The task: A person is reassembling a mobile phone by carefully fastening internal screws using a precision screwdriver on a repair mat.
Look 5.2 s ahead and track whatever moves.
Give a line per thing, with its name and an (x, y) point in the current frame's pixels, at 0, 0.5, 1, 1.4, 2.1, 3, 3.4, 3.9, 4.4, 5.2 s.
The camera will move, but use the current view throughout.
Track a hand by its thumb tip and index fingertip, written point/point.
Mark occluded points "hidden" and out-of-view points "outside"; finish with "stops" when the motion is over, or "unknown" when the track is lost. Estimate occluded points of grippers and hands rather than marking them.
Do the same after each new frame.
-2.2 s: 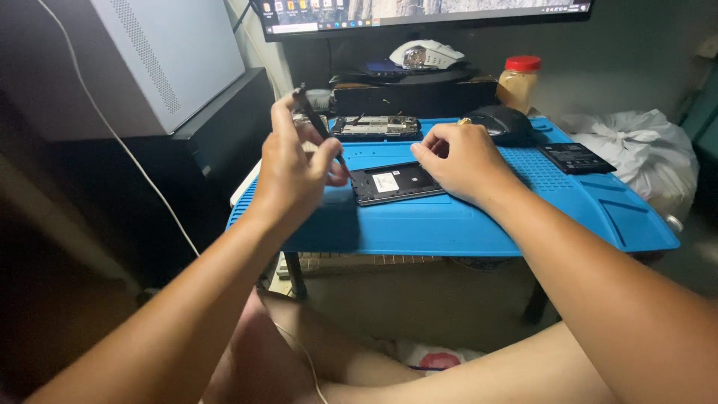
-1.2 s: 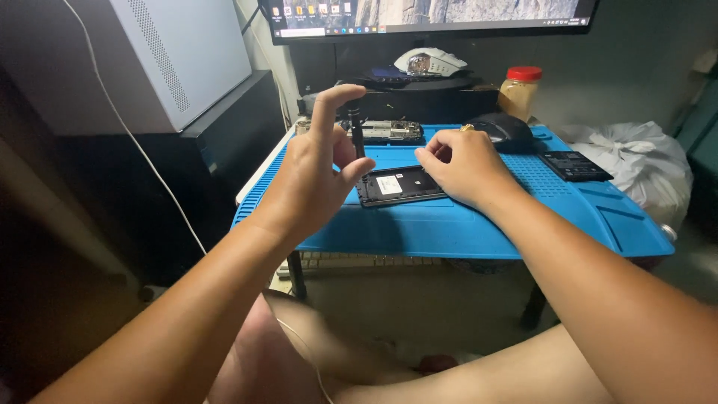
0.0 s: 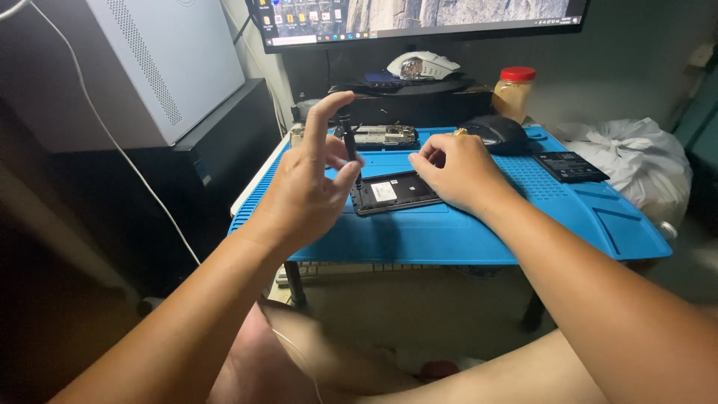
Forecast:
black precision screwdriver: (349, 144) (349, 143) (346, 145) (320, 119) (300, 111) (326, 154) (336, 153) (345, 152) stops
left hand: (359, 169)/(351, 97) (360, 170)/(352, 97) (362, 178)/(345, 96) (339, 139)/(320, 104) (324, 127)/(307, 108) (341, 180)/(308, 107) (348, 180)/(334, 103) (359, 177)/(345, 102) (355, 170)/(354, 100) (354, 170)/(348, 99)

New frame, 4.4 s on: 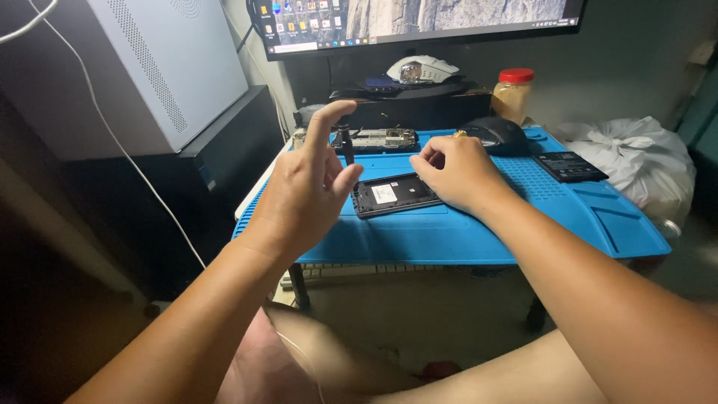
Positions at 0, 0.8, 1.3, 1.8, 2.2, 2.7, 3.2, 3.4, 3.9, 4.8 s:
black precision screwdriver: (348, 151) (344, 152) (336, 140) (331, 121) (293, 121) (301, 124) (317, 126) stops
black phone with white label: (405, 193) (405, 193) (405, 193) (405, 193) (405, 193) (405, 193) (412, 189) (417, 184) (433, 124) (425, 185)
left hand: (354, 173)/(351, 105) (353, 174)/(346, 105) (348, 171)/(324, 92) (344, 136)/(333, 122) (318, 131)/(296, 120) (316, 136)/(301, 124) (322, 142)/(314, 123) stops
right hand: (413, 158)/(418, 168) (413, 158)/(418, 168) (414, 157)/(419, 169) (420, 155)/(418, 166) (422, 156)/(419, 165) (413, 186)/(422, 163) (433, 204)/(416, 166) (439, 202)/(424, 167) (439, 97)/(431, 62) (391, 185)/(382, 163)

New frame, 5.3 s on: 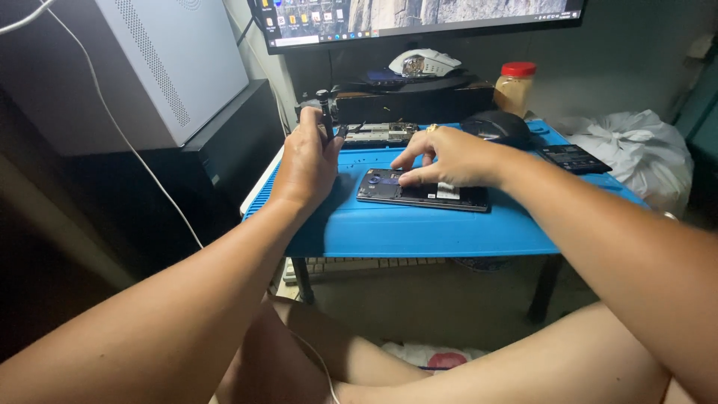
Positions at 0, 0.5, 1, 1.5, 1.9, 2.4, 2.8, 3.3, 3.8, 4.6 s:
black precision screwdriver: (329, 123) (344, 124) (375, 131) (405, 124) (403, 121) (410, 116) (415, 119) (413, 120) (410, 121) (405, 126)
left hand: (334, 139)/(326, 116) (374, 132)/(340, 85) (398, 143)/(359, 97) (402, 133)/(406, 79) (411, 125)/(405, 80) (417, 111)/(412, 77) (418, 109)/(416, 74) (414, 110)/(412, 74) (407, 111)/(410, 75) (406, 119)/(401, 78)
right hand: (399, 183)/(394, 167) (415, 170)/(411, 165) (419, 170)/(413, 165) (420, 171)/(413, 170) (420, 170)/(414, 169) (421, 170)/(415, 169) stops

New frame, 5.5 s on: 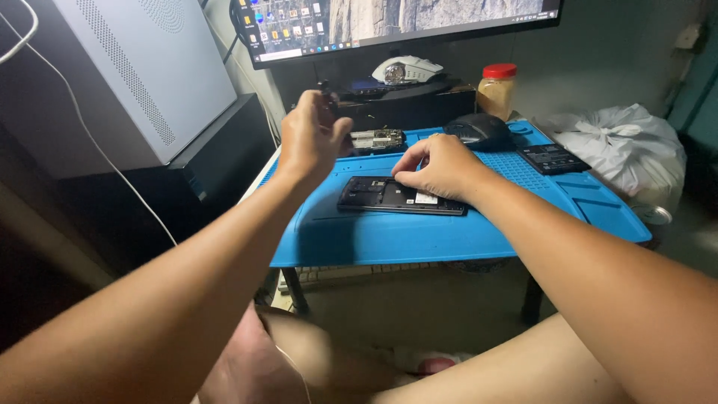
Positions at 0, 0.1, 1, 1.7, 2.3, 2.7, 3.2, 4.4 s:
black precision screwdriver: (335, 117) (323, 119) (332, 144) (340, 137) (345, 136) (348, 134) stops
left hand: (353, 125)/(330, 97) (343, 125)/(323, 111) (340, 134)/(309, 98) (342, 135)/(325, 93) (346, 134)/(334, 91) (353, 130)/(338, 90) (355, 118)/(346, 88) (348, 120)/(341, 92)

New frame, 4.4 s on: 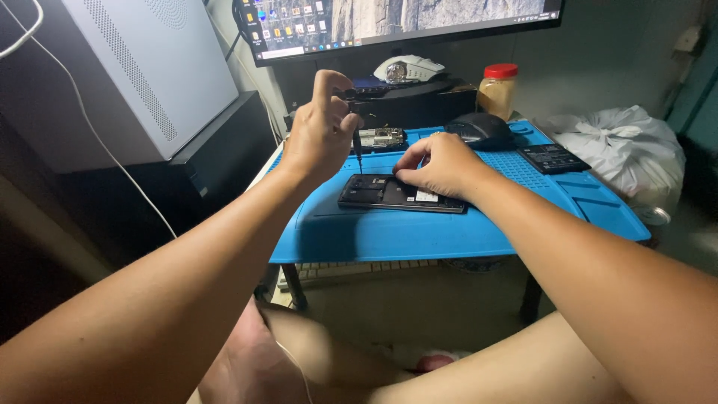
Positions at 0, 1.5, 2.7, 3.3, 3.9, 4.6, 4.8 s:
black precision screwdriver: (355, 131) (348, 132) (316, 133) (327, 132) (335, 133) (344, 139) (344, 138)
left hand: (350, 117)/(343, 89) (357, 138)/(342, 84) (335, 137)/(316, 127) (344, 140)/(329, 125) (343, 138)/(331, 90) (339, 135)/(336, 87) (340, 136)/(339, 86)

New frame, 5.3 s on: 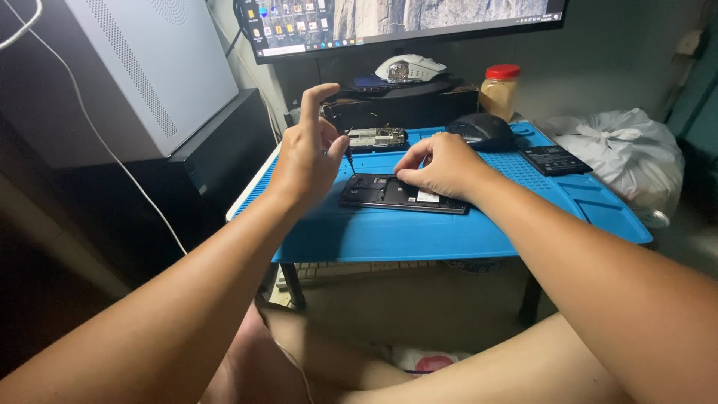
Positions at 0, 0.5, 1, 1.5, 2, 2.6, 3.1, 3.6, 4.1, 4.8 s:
black precision screwdriver: (341, 135) (336, 135) (346, 132) (350, 133) (346, 135) (350, 137) (346, 136) (333, 136) (321, 123) (335, 137)
left hand: (342, 142)/(332, 87) (338, 140)/(325, 87) (357, 134)/(344, 89) (352, 124)/(350, 83) (351, 124)/(346, 86) (351, 123)/(352, 84) (349, 130)/(346, 84) (341, 137)/(319, 84) (334, 127)/(317, 116) (356, 144)/(317, 103)

